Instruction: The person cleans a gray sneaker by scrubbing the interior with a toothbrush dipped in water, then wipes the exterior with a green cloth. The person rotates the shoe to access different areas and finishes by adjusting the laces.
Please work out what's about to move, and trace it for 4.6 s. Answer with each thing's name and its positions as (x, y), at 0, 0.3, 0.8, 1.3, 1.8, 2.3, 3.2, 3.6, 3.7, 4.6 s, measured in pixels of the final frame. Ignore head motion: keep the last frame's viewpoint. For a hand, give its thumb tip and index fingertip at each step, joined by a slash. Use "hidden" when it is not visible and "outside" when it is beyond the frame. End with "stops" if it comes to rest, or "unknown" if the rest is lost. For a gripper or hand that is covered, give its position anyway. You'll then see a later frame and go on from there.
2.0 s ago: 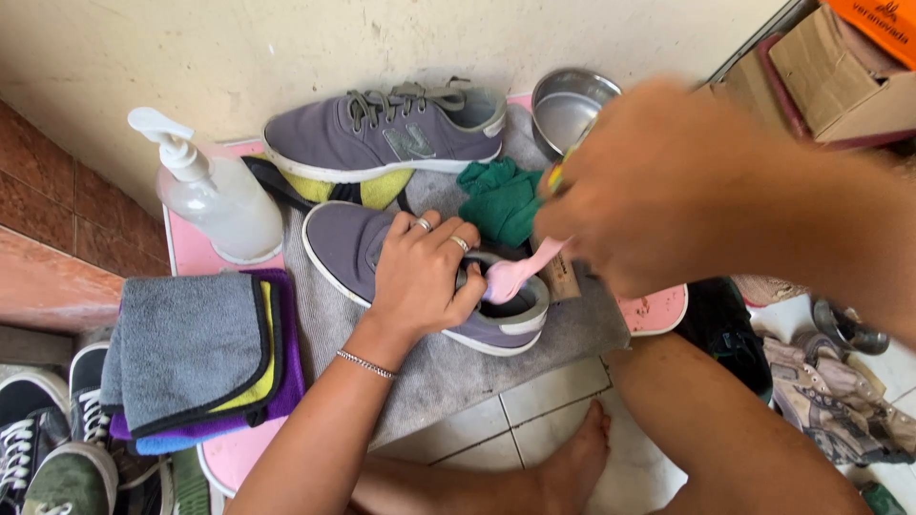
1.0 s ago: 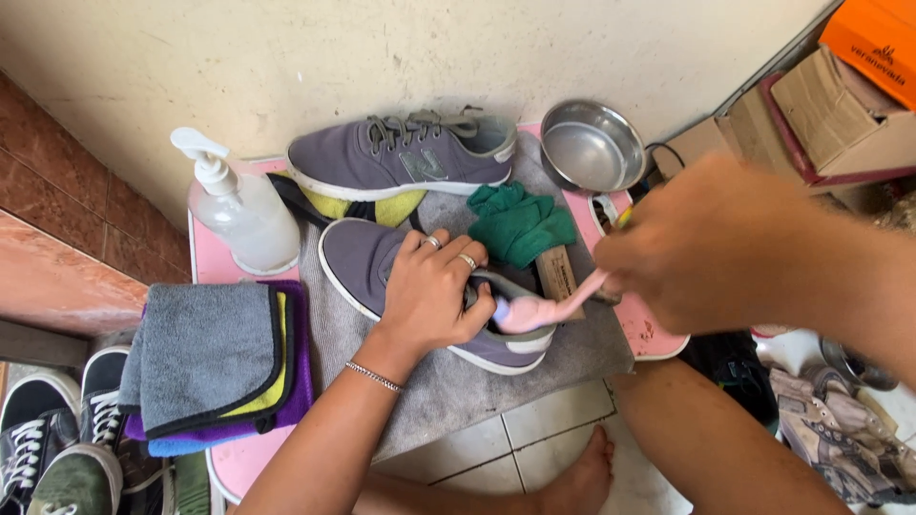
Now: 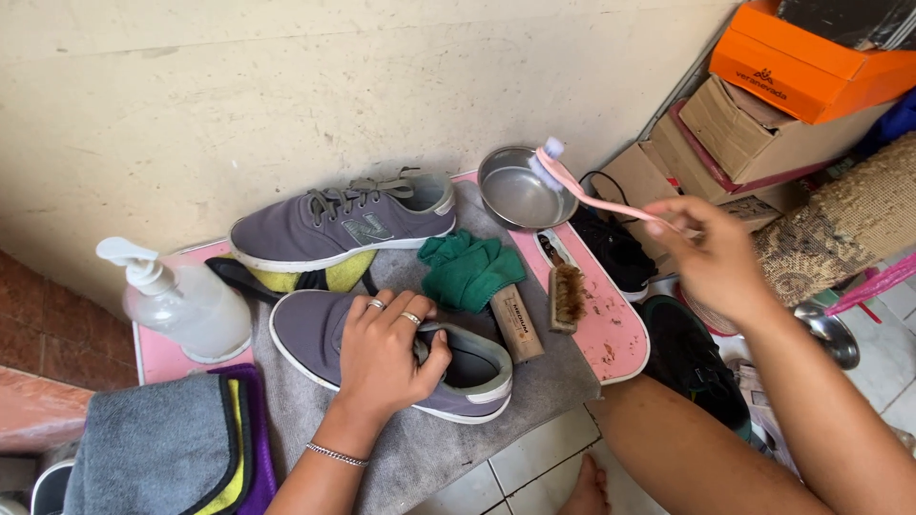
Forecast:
pink long-handled toothbrush: (598, 203) (574, 198) (575, 218) (569, 220) (566, 218) (564, 215) (567, 214) (560, 216) (561, 216) (584, 181)
right hand: (653, 229)/(649, 210) (602, 223)/(601, 207) (602, 243)/(602, 225) (594, 245)/(593, 227) (592, 239)/(587, 224) (590, 233)/(584, 220) (589, 235)/(574, 236) (584, 238)/(569, 237) (584, 237)/(569, 237) (607, 230)/(592, 231)

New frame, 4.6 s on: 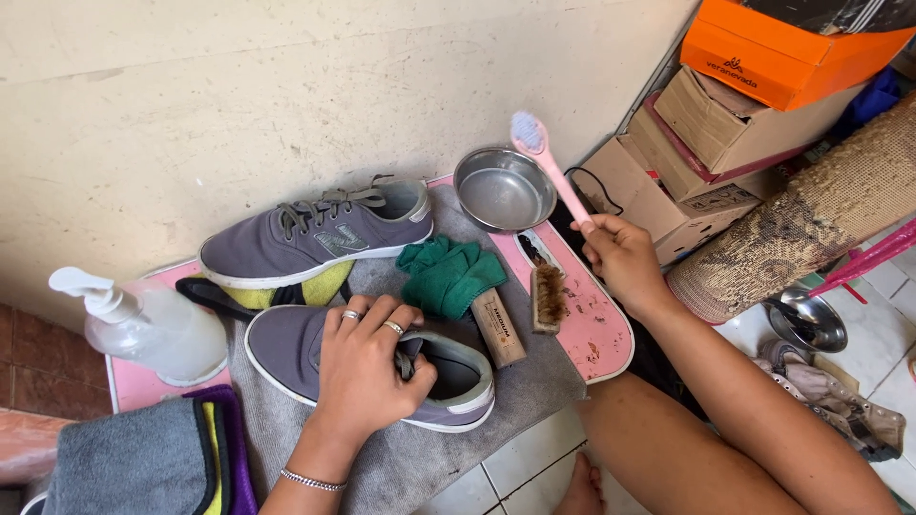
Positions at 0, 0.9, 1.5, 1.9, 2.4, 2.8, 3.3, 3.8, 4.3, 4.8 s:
pink long-handled toothbrush: (560, 182) (559, 206) (572, 190) (567, 192) (563, 197) (567, 190) (568, 194) (558, 176) (572, 171) (567, 196)
right hand: (585, 229)/(571, 231) (602, 232)/(587, 230) (607, 230)/(598, 219) (597, 233)/(591, 208) (595, 231)/(589, 213) (598, 227)/(594, 213) (602, 223)/(598, 205) (594, 205)/(593, 188) (614, 214)/(613, 192) (603, 226)/(605, 212)

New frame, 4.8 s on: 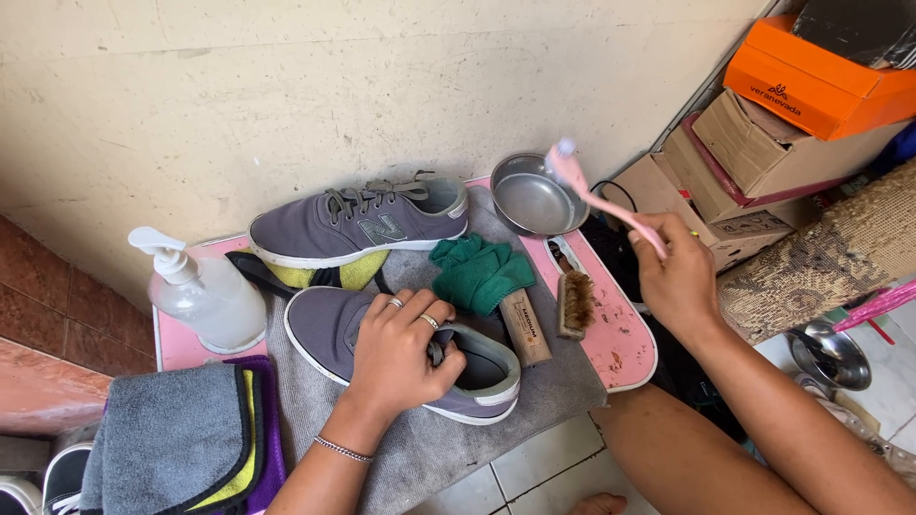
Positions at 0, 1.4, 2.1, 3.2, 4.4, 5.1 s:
pink long-handled toothbrush: (603, 205) (543, 248) (554, 252) (575, 286) (482, 361) (498, 362)
left hand: (451, 349)/(451, 329) (451, 348)/(448, 327) (450, 347)/(449, 327) (450, 363)/(444, 298) (436, 345)/(433, 323) (436, 344)/(428, 329)
right hand: (636, 236)/(639, 222) (588, 282)/(574, 259) (592, 277)/(583, 290) (644, 289)/(627, 288) (512, 377)/(498, 361) (540, 383)/(511, 353)

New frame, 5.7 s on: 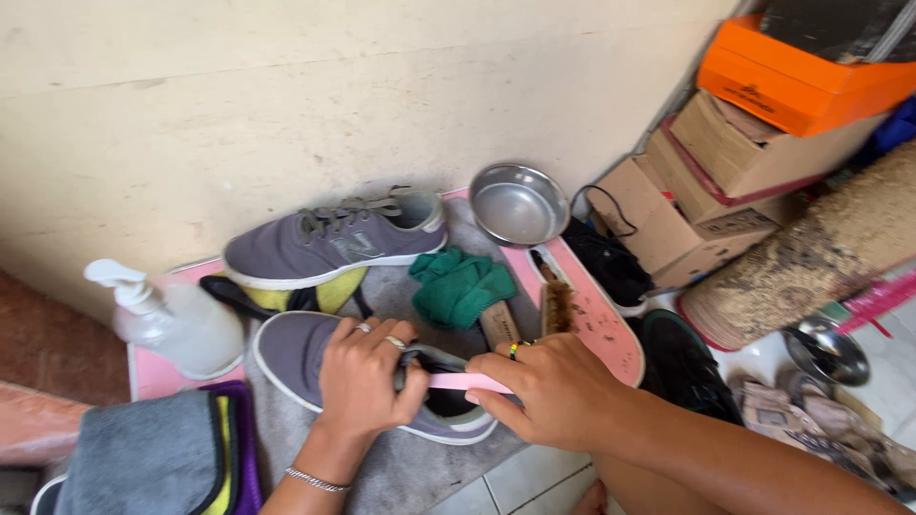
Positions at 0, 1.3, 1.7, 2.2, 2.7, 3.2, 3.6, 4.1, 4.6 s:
pink long-handled toothbrush: (455, 381) (500, 391) (483, 375) (458, 374) (505, 352) (501, 339) (472, 352) (508, 339) (531, 343)
right hand: (472, 394)/(475, 374) (539, 405)/(522, 402) (553, 383)/(532, 396) (523, 365)/(497, 383) (564, 352)/(565, 369) (547, 333)/(560, 355) (544, 326)/(523, 359) (563, 337)/(559, 347) (573, 348)/(575, 351)

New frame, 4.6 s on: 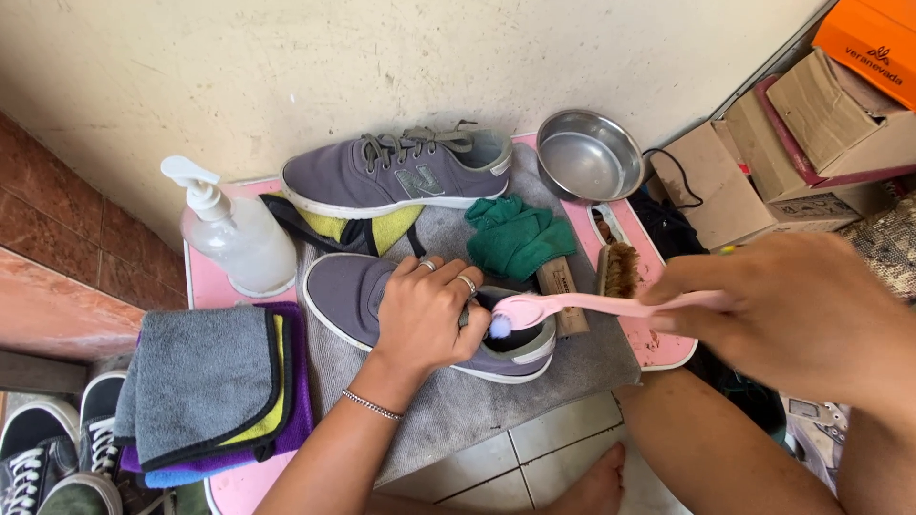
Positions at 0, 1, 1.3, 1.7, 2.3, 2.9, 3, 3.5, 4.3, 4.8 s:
pink long-handled toothbrush: (604, 303) (731, 154) (627, 172) (624, 185) (625, 185) (634, 169) (635, 174) (636, 173) (670, 153) (696, 138)
right hand: (653, 313)/(652, 316) (806, 195)/(795, 215) (675, 194)/(675, 227) (660, 203)/(663, 235) (662, 204)/(663, 233) (675, 224)/(665, 210) (674, 225)/(664, 211) (675, 231)/(665, 209) (684, 222)/(683, 203) (691, 216)/(693, 194)

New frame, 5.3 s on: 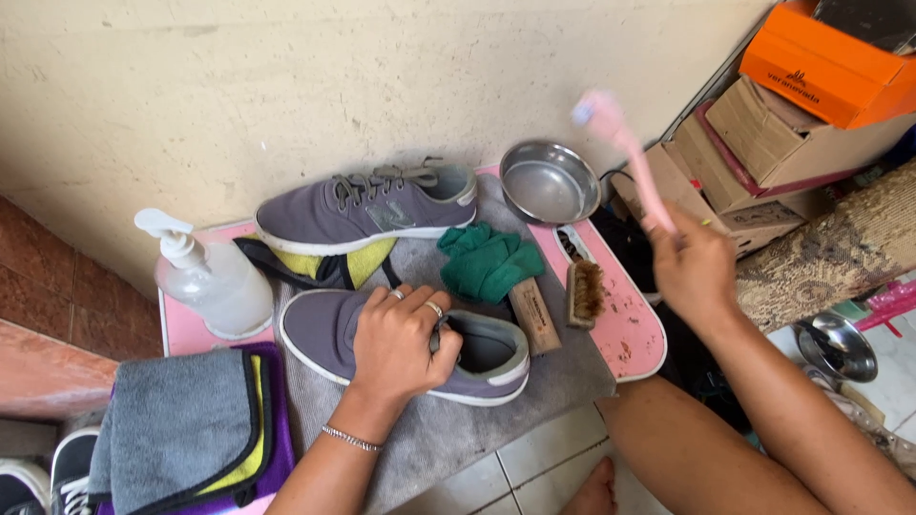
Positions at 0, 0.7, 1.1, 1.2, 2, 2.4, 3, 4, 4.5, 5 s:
pink long-handled toothbrush: (638, 160) (615, 186) (598, 192) (569, 223) (498, 272) (529, 262) (512, 251) (520, 346) (531, 315) (498, 307)
gray sneaker with white sole: (404, 348) (404, 347) (403, 344) (405, 350) (383, 339) stops
left hand: (450, 326)/(447, 320) (448, 327)/(446, 320) (446, 328)/(439, 327) (446, 329)/(440, 329) (379, 320)/(388, 313) (403, 322)/(404, 317) (415, 324)/(413, 313) (414, 334)/(426, 311) (411, 327)/(418, 312) (414, 326)/(413, 317)
right hand: (655, 226)/(651, 208) (643, 233)/(633, 250) (634, 228)/(649, 278) (616, 244)/(641, 289) (552, 283)/(564, 313) (576, 284)/(584, 287) (575, 292)/(555, 266) (586, 329)/(582, 322) (534, 318)/(518, 324) (483, 310)/(466, 318)

